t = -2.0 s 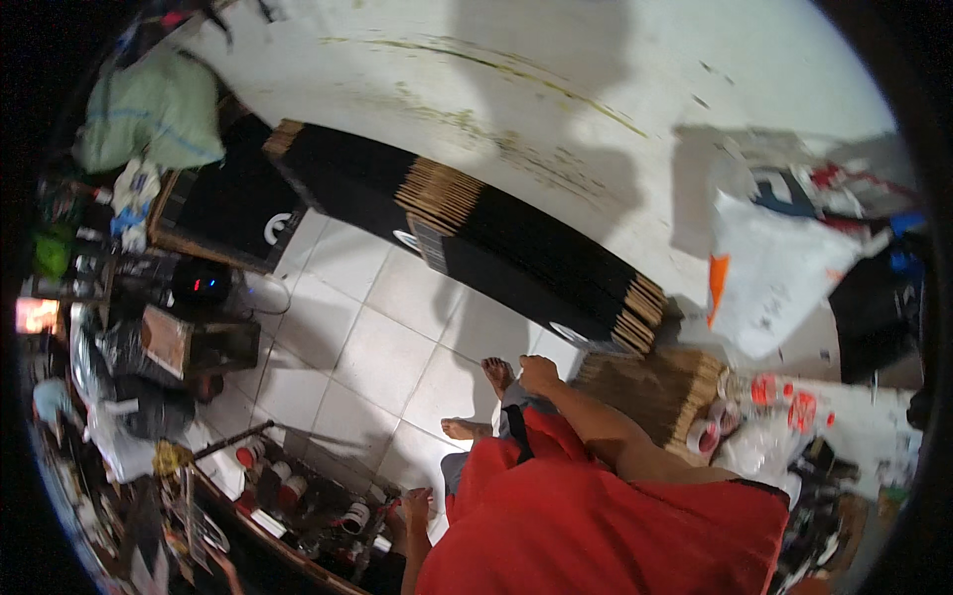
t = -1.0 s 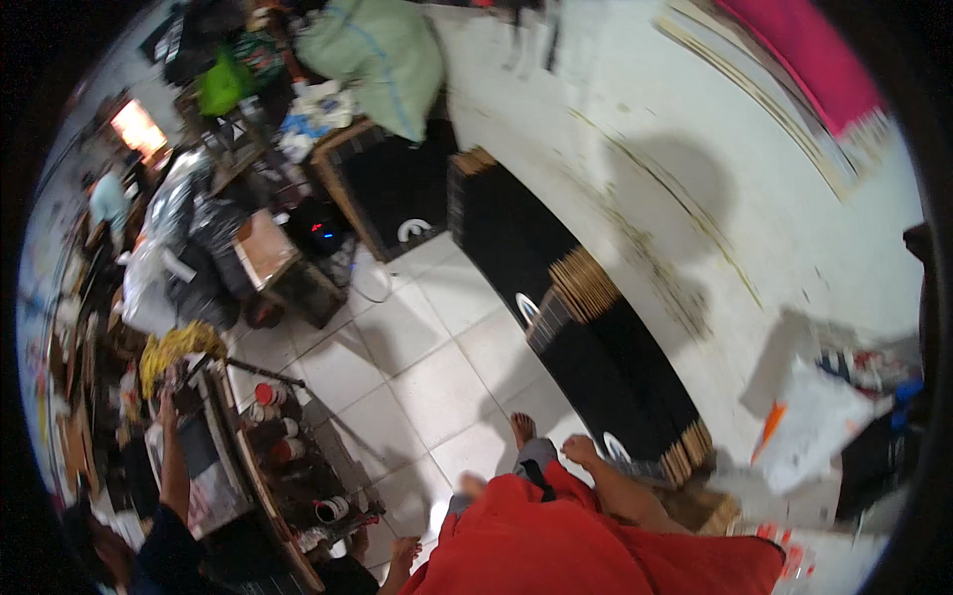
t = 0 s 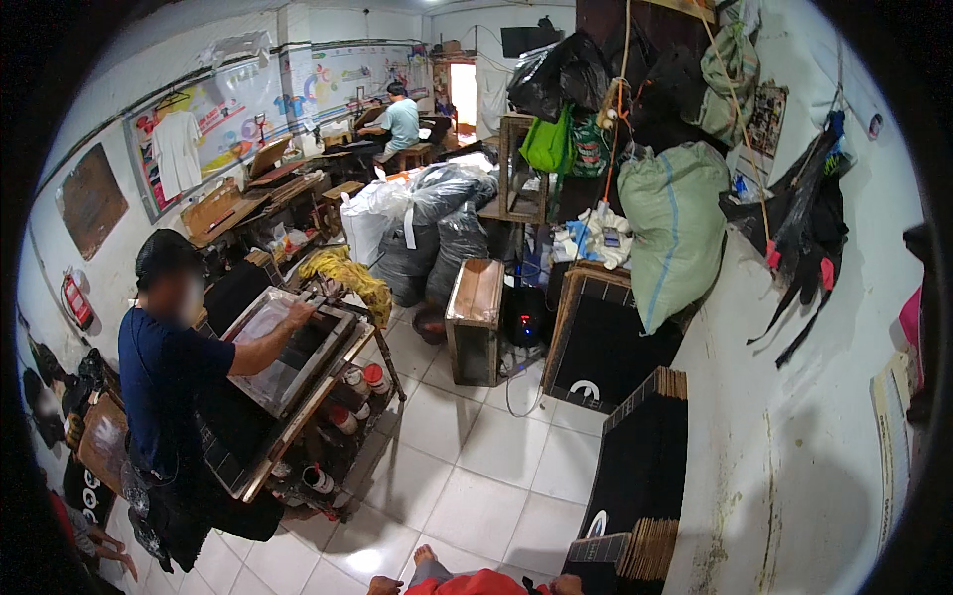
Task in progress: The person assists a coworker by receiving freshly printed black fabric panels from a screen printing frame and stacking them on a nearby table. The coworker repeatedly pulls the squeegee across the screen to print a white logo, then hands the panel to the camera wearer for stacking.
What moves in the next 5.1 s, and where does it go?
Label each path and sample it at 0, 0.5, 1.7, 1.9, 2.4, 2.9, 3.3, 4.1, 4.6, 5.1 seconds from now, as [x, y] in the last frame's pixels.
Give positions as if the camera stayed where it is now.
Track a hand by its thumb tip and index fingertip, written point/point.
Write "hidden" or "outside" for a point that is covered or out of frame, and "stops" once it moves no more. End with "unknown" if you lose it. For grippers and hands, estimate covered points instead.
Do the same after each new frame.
board with black printed fabric: [250, 414] [250, 414] [250, 414] [250, 414] [250, 366] [272, 371] [269, 366] [242, 324] [305, 405] [477, 418]
left hand: [398, 580]/[400, 582] [397, 568]/[396, 571] [400, 576]/[398, 581] [387, 576]/[387, 580] [242, 506]/[246, 507] [240, 504]/[243, 505] [243, 507]/[240, 500] [221, 481]/[221, 489] [233, 438]/[224, 432] [350, 273]/[336, 276]
right hand: [548, 587]/[549, 590] [554, 581]/[552, 583] [548, 583]/[546, 586] [546, 580]/[545, 583] [454, 513]/[455, 512] [454, 524]/[456, 525] [437, 521]/[440, 522] [288, 394]/[288, 395] [390, 491]/[394, 478] [510, 584]/[526, 550]

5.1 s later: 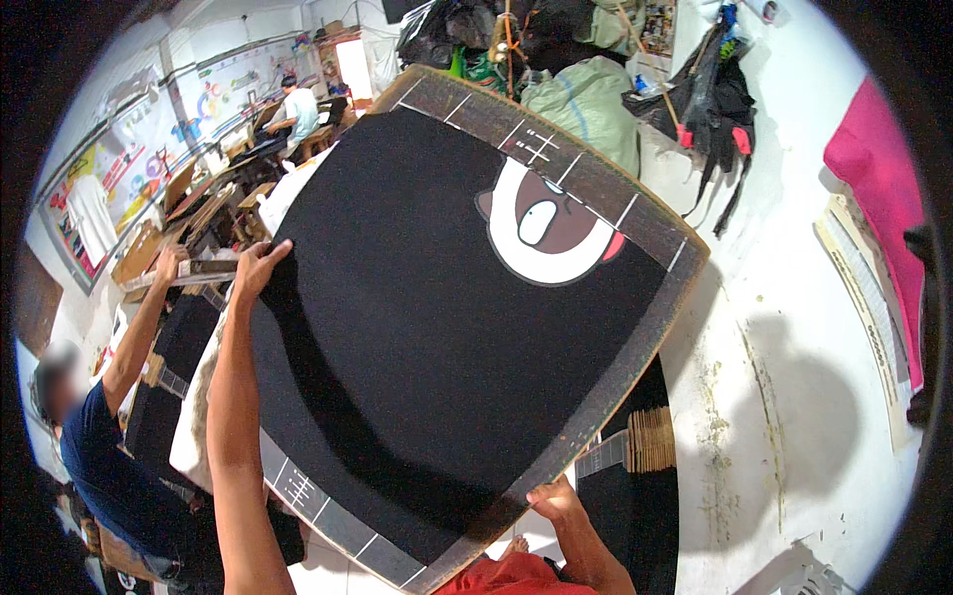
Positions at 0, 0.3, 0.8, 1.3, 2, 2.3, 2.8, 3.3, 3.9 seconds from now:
board with black printed fabric: [439, 327] [462, 295] [456, 365] [514, 401] [591, 382] [593, 368] [594, 364] [599, 357] [596, 372]
left hand: [287, 243]/[274, 253] [338, 209]/[324, 228] [502, 377]/[483, 354] [441, 425]/[435, 403] [467, 499]/[456, 502] [467, 508]/[459, 512] [466, 509]/[460, 514] [465, 505]/[460, 510] [421, 469]/[419, 471]
right hand: [529, 495]/[531, 456] [527, 506]/[522, 492] [514, 396]/[522, 377] [542, 412]/[551, 409] [611, 391]/[617, 387] [610, 370]/[615, 369] [611, 367]/[615, 366] [612, 357]/[619, 351] [570, 532]/[580, 529]

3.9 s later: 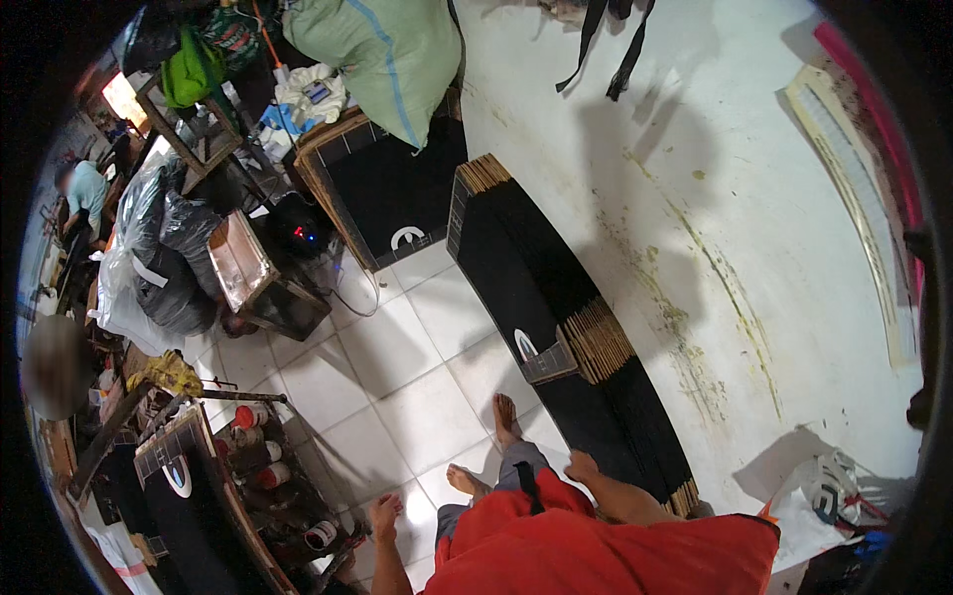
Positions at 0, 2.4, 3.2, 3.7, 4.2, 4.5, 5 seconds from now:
left hand: [396, 497]/[395, 497] [459, 572]/[457, 570] [470, 562]/[463, 558] [466, 565]/[466, 566] [436, 567]/[435, 559] [381, 572]/[384, 573] [392, 594]/outside

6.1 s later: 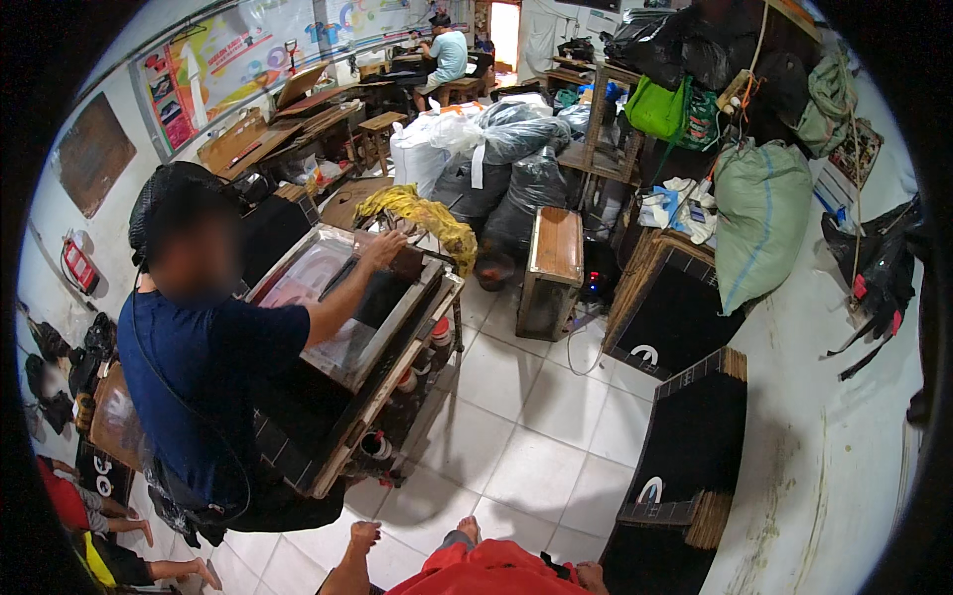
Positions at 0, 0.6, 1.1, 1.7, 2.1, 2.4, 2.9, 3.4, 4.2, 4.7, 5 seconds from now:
board with black printed fabric: [316, 399] [324, 357] [338, 359] [600, 425] [711, 423] [713, 517] [614, 567] [619, 564] [635, 580] stops
left hand: [379, 525]/[378, 528] [292, 489]/[291, 492] [285, 502]/[280, 507] [473, 338]/[444, 301] [694, 273]/[653, 275] [717, 493]/[700, 452] [622, 584]/[639, 570] [460, 571]/[462, 554] [463, 590]/[455, 577] [451, 592]/[442, 579] [460, 590]/[450, 578]
right hand: [572, 567]/[574, 564] [413, 438]/[416, 432] [406, 401]/[405, 393] [632, 567]/[640, 541] outside/[647, 581] outside outside/[621, 591] [610, 585]/[614, 585] outside stops

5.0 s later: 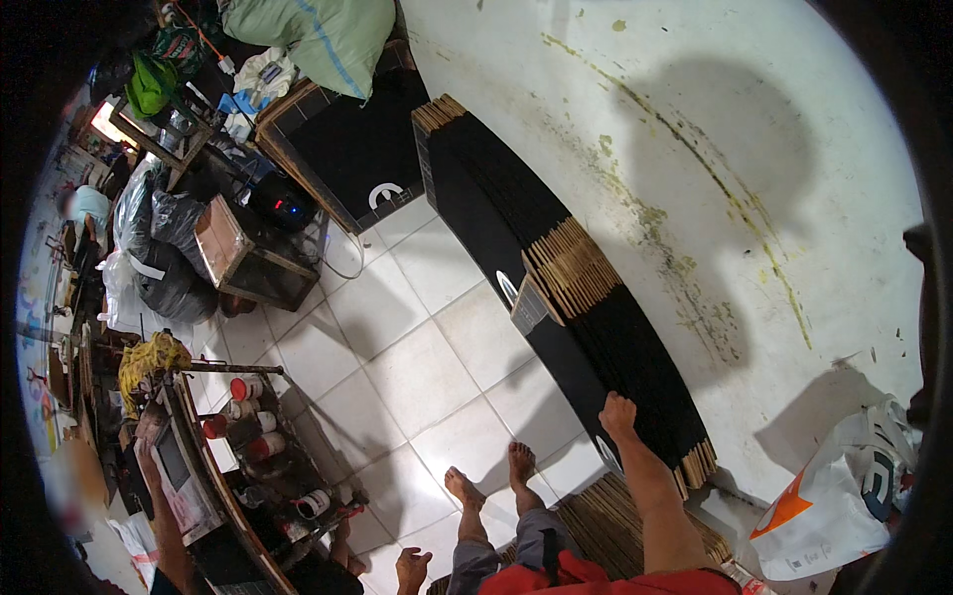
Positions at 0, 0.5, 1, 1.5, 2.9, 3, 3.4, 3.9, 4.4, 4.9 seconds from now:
board with black printed fabric: [573, 384] [577, 386] [561, 369] stops
board with black printed fabric: [209, 521] [209, 521] [209, 521] [209, 521] [209, 521] [209, 521] [201, 521] [177, 518] [185, 518] [160, 525]
left hand: [431, 556]/[418, 552] [439, 551]/[426, 548] [423, 547]/[420, 546] [432, 558]/[437, 560] [361, 543]/[365, 546] [354, 546]/[358, 548] [306, 592]/[313, 588] outside/[301, 594] outside/[304, 594] outside
right hand: [609, 408]/[614, 403] [606, 404]/[616, 396] [556, 473]/[562, 463] [523, 422]/[528, 418] [460, 417]/[462, 416] [458, 417]/[460, 416] [333, 468]/[337, 465] [301, 484]/[305, 480] [440, 427]/[444, 427] [237, 504]/[250, 490]

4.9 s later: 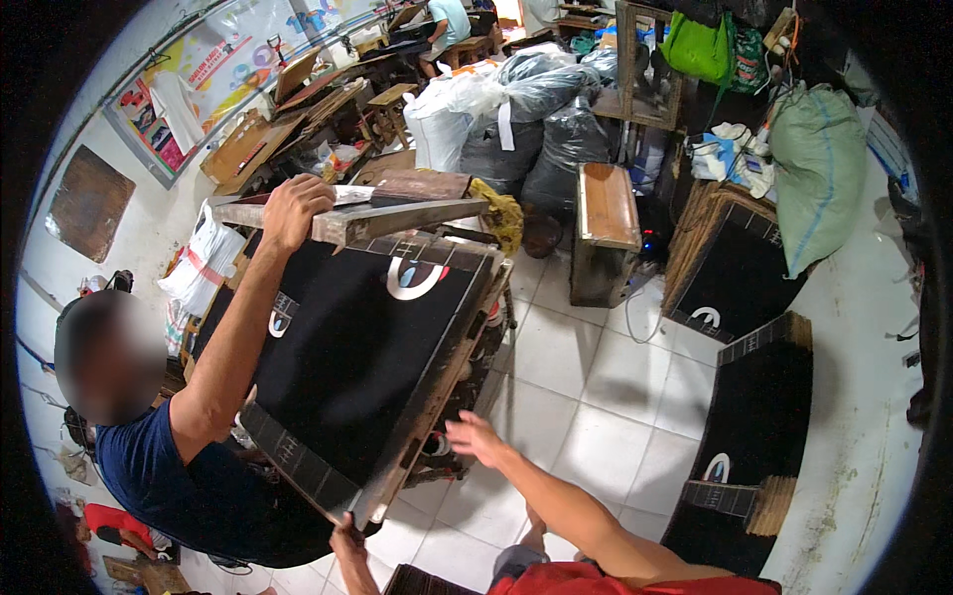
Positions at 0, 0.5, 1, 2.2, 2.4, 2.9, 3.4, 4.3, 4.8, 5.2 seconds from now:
board with black printed fabric: [365, 364] [424, 411] [689, 471] [776, 433] [748, 437] [749, 452] [759, 417] [759, 399] [757, 411] [757, 411]
left hand: [346, 514]/[349, 517] [300, 542]/[298, 547] [496, 342]/[449, 312] [792, 476]/[795, 455] [758, 442]/[770, 413] [583, 519]/[572, 510] [620, 508]/[606, 508] [602, 506]/[594, 509] [618, 482]/[611, 482] [557, 481]/[553, 481]
right hand: [453, 424]/[460, 416] [502, 459]/[500, 447] [708, 587]/[713, 563] [781, 485]/[786, 481] [756, 467]/[762, 461] [757, 467]/[759, 465] [767, 438]/[772, 433] [769, 414]/[774, 414] [709, 487]/[714, 484] [680, 560]/[682, 561]

